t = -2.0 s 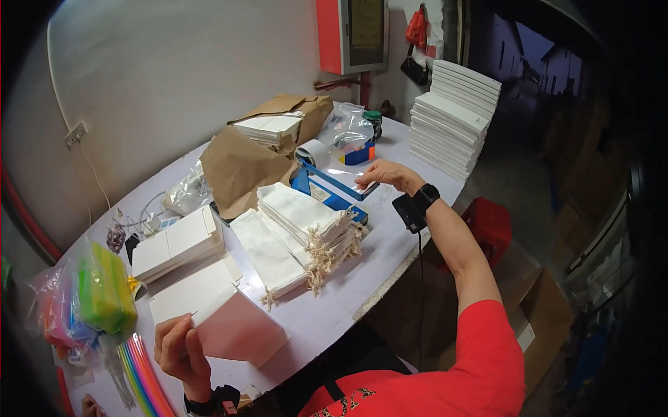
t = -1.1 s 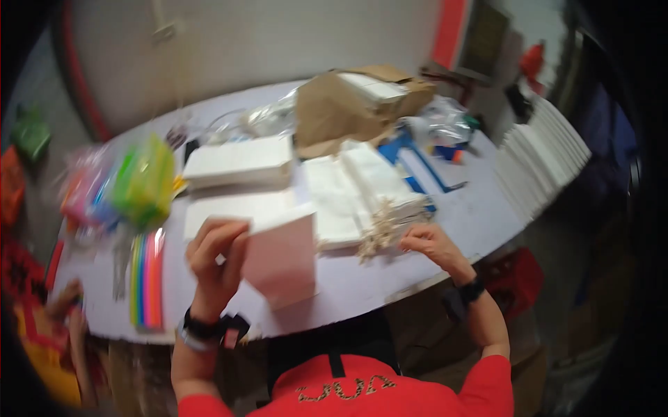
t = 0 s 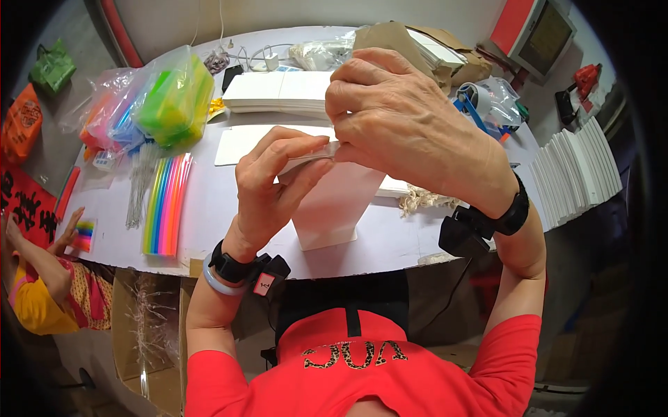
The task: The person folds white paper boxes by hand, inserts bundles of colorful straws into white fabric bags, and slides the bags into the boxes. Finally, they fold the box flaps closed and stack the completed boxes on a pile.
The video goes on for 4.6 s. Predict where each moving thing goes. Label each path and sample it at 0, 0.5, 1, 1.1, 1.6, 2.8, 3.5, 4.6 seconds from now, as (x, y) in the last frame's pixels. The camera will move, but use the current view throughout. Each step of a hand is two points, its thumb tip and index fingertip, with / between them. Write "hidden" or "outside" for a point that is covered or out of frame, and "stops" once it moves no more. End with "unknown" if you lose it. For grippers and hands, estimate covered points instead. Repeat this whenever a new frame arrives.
white paper box: (332, 198) (334, 201) (338, 200) (337, 200) (339, 202) (300, 230) (298, 233) (287, 231)
pack of colorful straws: (167, 205) (167, 205) (167, 205) (167, 205) (167, 205) (167, 204) (165, 202) (396, 245)
white fabric drawstring bag: (381, 147) (381, 147) (381, 147) (381, 147) (381, 147) (381, 147) (381, 147) (364, 155)
left hand: (329, 167)/(326, 139) (319, 162)/(318, 150) (318, 164)/(320, 159) (317, 166)/(317, 159) (313, 176)/(277, 129) (160, 201)/(148, 195) (156, 217)/(151, 217) (362, 107)/(360, 102)
right hand: (349, 150)/(357, 138) (356, 154)/(359, 133) (356, 155)/(368, 98) (357, 151)/(370, 100) (382, 152)/(399, 116) (274, 270)/(262, 250) (273, 268)/(266, 241) (417, 253)/(407, 241)

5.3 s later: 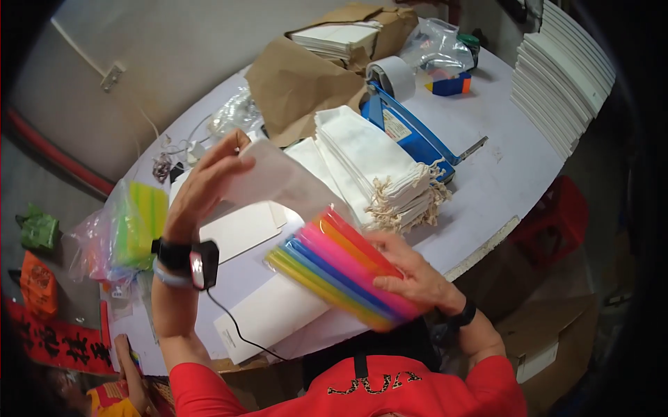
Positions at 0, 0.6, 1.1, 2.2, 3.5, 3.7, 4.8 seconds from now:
white paper box: (276, 312) (276, 312) (276, 312) (276, 312) (271, 330) (275, 329) (273, 336)
pack of colorful straws: (344, 271) (288, 351) (302, 368) (348, 358) (372, 305) (375, 301) (340, 305)
white fabric drawstring bag: (287, 182) (222, 334) (258, 338) (312, 365) (332, 306) (334, 304) hidden
left hand: (247, 158)/(242, 158) (195, 372)/(196, 343) (265, 341)/(267, 324) (316, 364)/(319, 352) (283, 359)/(259, 320) (287, 357)/(265, 316) (287, 308)/(298, 288)
right hand: (373, 284)/(361, 256) (318, 334)/(301, 315) (312, 343)/(307, 322) (316, 362)/(338, 342) (328, 298)/(352, 281) (331, 297)/(353, 281) (298, 306)/(284, 277)

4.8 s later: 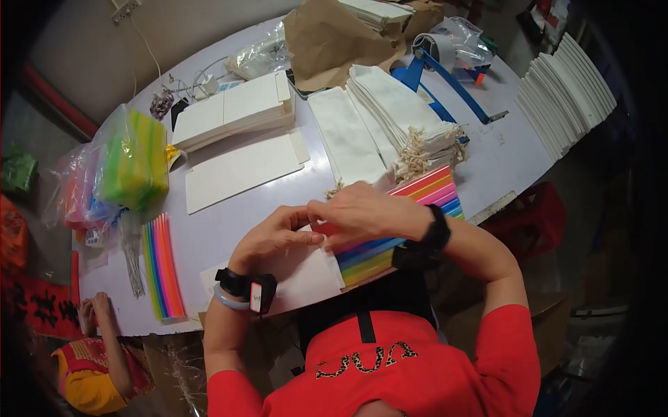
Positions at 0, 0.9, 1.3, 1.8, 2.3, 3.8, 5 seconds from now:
white paper box: (287, 277) (292, 305) (266, 316) (258, 322) (252, 330) (223, 288) (190, 294)
pack of colorful straws: (386, 229) (285, 220) (255, 237) (243, 264) (247, 280) hidden hidden
white fabric drawstring bag: hidden (165, 236) (149, 253) (207, 240) (224, 265) (204, 251) (187, 254)
left hand: (322, 237)/(331, 218) (267, 262)/(232, 203) (236, 275)/(194, 215) (184, 267)/(185, 226) (200, 274)/(196, 263) (194, 272)/(175, 254) (156, 275)/(142, 275)
right hand: (330, 237)/(317, 205) (349, 223)/(315, 137) (248, 265)/(271, 198) (244, 260)/(267, 220) (265, 258)/(280, 235) (250, 252)/(234, 230) (224, 218)/(206, 195)

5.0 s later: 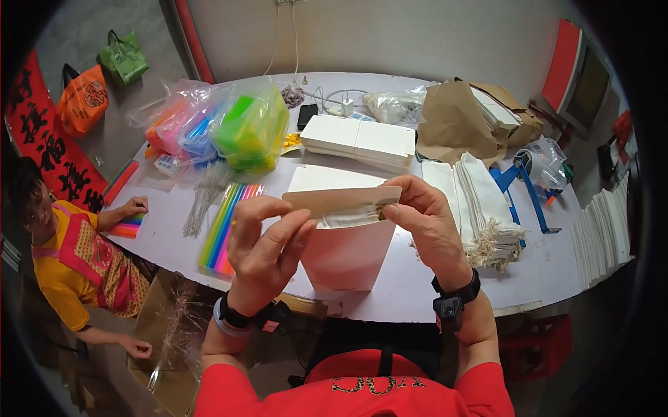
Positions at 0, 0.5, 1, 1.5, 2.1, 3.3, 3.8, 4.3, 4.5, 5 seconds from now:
white paper box: (344, 245) (346, 251) (354, 249) (354, 254) (356, 264) (354, 249) (351, 254) (359, 253) (363, 252) (366, 248)
left hand: (301, 220)/(301, 210) (287, 212)/(277, 211) (303, 217)/(287, 213) (297, 231)/(283, 226) (315, 251)/(315, 240) (317, 217)/(322, 207) (314, 252)/(312, 233) (322, 253)/(315, 236) (331, 241)/(336, 225) (339, 240)/(343, 226)
right hand: (389, 208)/(380, 187) (390, 216)/(381, 200) (390, 219)/(380, 202) (393, 218)/(384, 205) (389, 253)/(387, 244) (374, 223)/(375, 213) (374, 259)/(374, 235) (378, 255)/(376, 224) (376, 250)/(374, 220) (383, 243)/(391, 223)

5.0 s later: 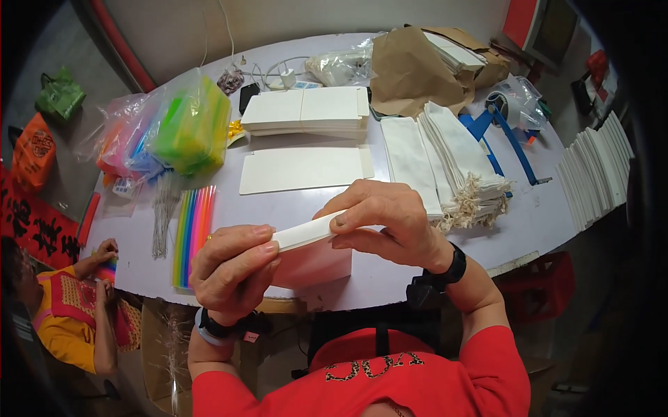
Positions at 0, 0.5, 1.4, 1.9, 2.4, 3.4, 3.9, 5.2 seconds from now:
white paper box: (311, 259) (362, 256) (352, 245) (335, 234) (339, 233) (350, 242) (347, 241) (347, 257)
left hand: (280, 253)/(275, 242) (350, 257)/(333, 243) (313, 224)/(311, 207) (290, 212)/(290, 197) (299, 215)/(298, 201) (314, 214)/(315, 200) (336, 218)/(323, 201) (337, 242)/(320, 216)
right hand: (334, 245)/(335, 224) (382, 243)/(385, 220) (353, 214)/(354, 191) (529, 152)/(532, 159) (544, 164)/(544, 172) (368, 248)/(374, 235) (352, 207)/(354, 200) (353, 240)/(347, 199)

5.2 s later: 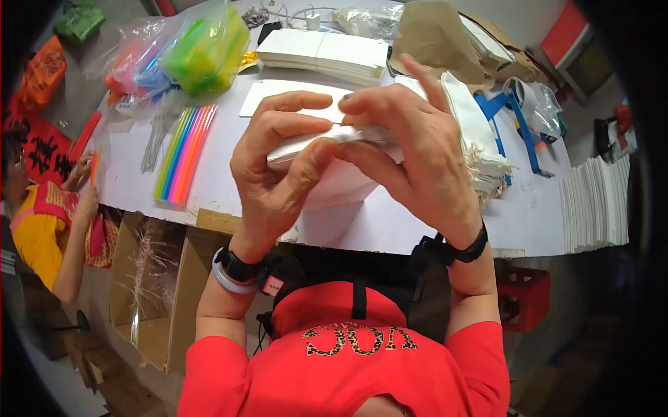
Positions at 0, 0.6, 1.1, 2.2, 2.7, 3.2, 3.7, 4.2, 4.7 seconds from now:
white paper box: (336, 177) (369, 145) (622, 212) (610, 199) stops
flat white paper box: (287, 94) (287, 94) (287, 94) (287, 94) (287, 94) (309, 108) (311, 125) (326, 147) (356, 239)
left hand: (330, 136)/(318, 107) (237, 66)/(277, 42) (523, 183)/(520, 169) (403, 166)/(396, 166) (386, 173)/(381, 173) (320, 123)/(310, 112) (317, 135)/(315, 100) (320, 141)/(311, 127) (349, 237)/(370, 209)
right hand: (347, 146)/(349, 92) (457, 261)/(460, 234) (613, 285)/(607, 279) (605, 239)/(611, 242) (604, 248)/(609, 247) (604, 251)/(608, 248) (525, 233)/(526, 226) (397, 181)/(400, 159) (430, 244)/(438, 229)

